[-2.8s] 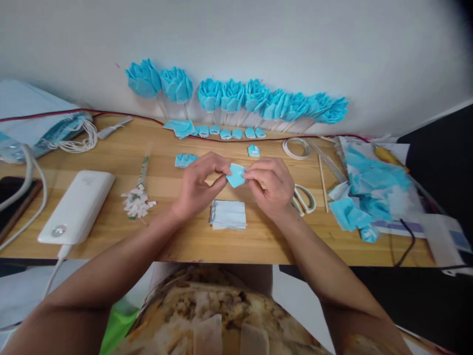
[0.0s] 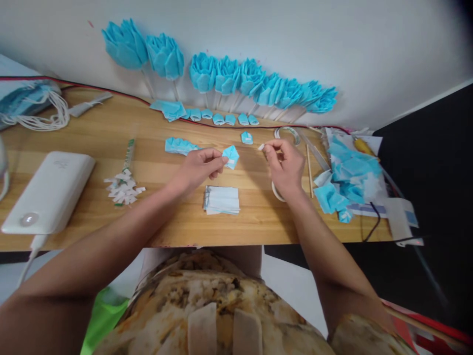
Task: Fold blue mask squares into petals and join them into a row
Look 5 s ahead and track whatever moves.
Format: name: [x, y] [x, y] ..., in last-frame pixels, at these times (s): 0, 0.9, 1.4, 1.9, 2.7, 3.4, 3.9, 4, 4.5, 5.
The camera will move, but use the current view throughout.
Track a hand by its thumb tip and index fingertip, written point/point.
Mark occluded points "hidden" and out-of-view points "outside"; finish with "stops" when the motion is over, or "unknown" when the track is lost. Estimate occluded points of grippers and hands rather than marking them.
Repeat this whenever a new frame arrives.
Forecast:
small white tape strip: [261, 148] [236, 160] [234, 161] [232, 156] [230, 157] [228, 159] [230, 155] [232, 153] stops
right hand: [268, 144]/[262, 147] [240, 160]/[234, 164] [239, 159]/[234, 162] [238, 158]/[232, 160] [238, 159]/[231, 160] [231, 162]/[229, 159] [240, 158]/[233, 153] [246, 152]/[241, 141] [231, 162]/[229, 145] [234, 159]/[229, 147]

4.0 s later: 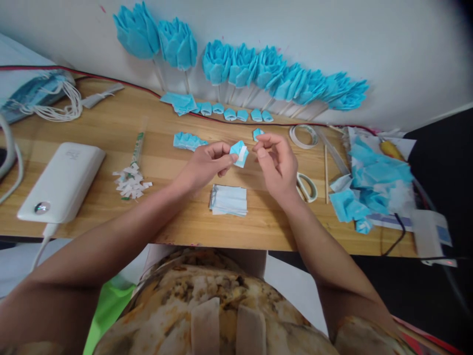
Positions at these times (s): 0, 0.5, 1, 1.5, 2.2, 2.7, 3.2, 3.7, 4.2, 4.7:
folded blue mask petal: [239, 153] [243, 154] [241, 155] [242, 159] [243, 155] [244, 162] [243, 156] [242, 152] [239, 149] [239, 146]
left hand: [239, 158]/[230, 162] [241, 159]/[234, 164] [239, 162]/[233, 165] [239, 165]/[234, 168] [236, 162]/[230, 166] [239, 168]/[231, 171] [236, 165]/[230, 167] [232, 156]/[228, 160] [238, 162]/[240, 165] [237, 159]/[235, 160]
right hand: [259, 151]/[254, 139] [241, 161]/[240, 142] [245, 158]/[240, 145] [247, 157]/[249, 159] [253, 151]/[251, 156] [246, 161]/[243, 145] [253, 153]/[252, 160] [250, 155]/[253, 163] [247, 154]/[248, 160] [244, 157]/[243, 163]

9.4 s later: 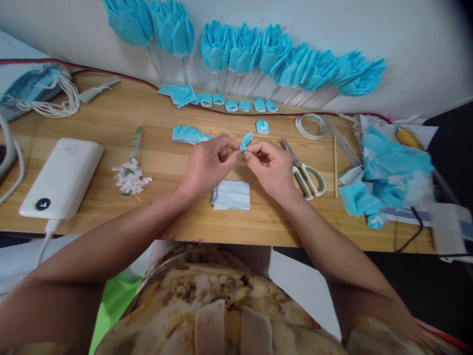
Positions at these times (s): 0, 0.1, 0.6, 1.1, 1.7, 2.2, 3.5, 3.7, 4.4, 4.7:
folded blue mask petal: [246, 142] [246, 142] [246, 141] [252, 130] [249, 134] [239, 143] [238, 161] [237, 160] [244, 146] [243, 147]
left hand: [234, 154]/[237, 154] [234, 153]/[236, 155] [233, 152]/[236, 156] [211, 123]/[211, 132] [127, 160]/[122, 165] [198, 147]/[202, 144] [234, 155]/[231, 160] [233, 154]/[229, 159] [236, 150]/[238, 155] [237, 150]/[238, 152]
right hand: [245, 153]/[244, 158] [244, 154]/[244, 159] [244, 154]/[245, 159] [258, 141]/[261, 147] [249, 144]/[256, 150] [246, 150]/[248, 155] [244, 156]/[243, 159] [244, 156]/[242, 161] [250, 151]/[250, 157] [248, 152]/[247, 159]

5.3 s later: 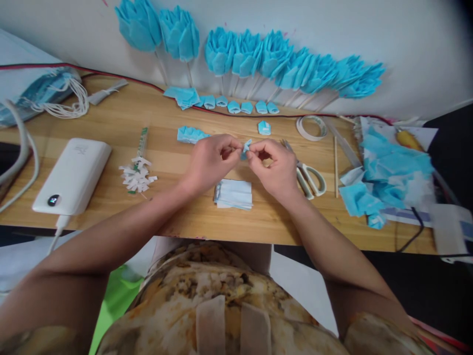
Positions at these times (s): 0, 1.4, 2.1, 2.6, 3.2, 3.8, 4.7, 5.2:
folded blue mask petal: [246, 149] [242, 152] [242, 158] [244, 154] [242, 156] [241, 155] [248, 146] [247, 145]
left hand: [234, 152]/[240, 155] [239, 150]/[232, 154] [237, 155]/[232, 159] [237, 150]/[232, 159] [239, 155]/[231, 154] [237, 155]/[230, 155] [231, 135]/[225, 135] [240, 150]/[241, 154]
right hand: [250, 154]/[248, 159] [249, 151]/[248, 158] [246, 157]/[249, 163] [249, 155]/[254, 162] [246, 156]/[251, 162] [245, 155]/[248, 162] [255, 147]/[255, 153] [249, 148]/[250, 153]

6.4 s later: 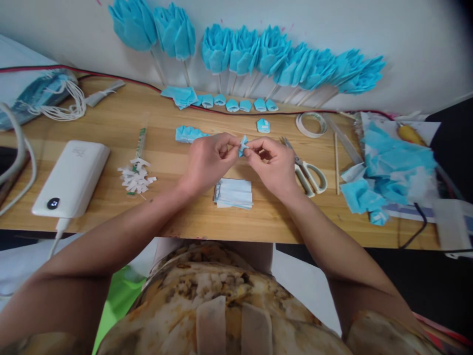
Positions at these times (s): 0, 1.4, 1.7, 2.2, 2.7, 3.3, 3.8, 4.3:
left hand: [234, 149]/[239, 152] [233, 150]/[240, 152] [236, 147]/[238, 154] [237, 149]/[235, 152] [235, 137]/[238, 139] [238, 146]/[234, 151] [238, 149]/[235, 152] [239, 151]/[237, 156]

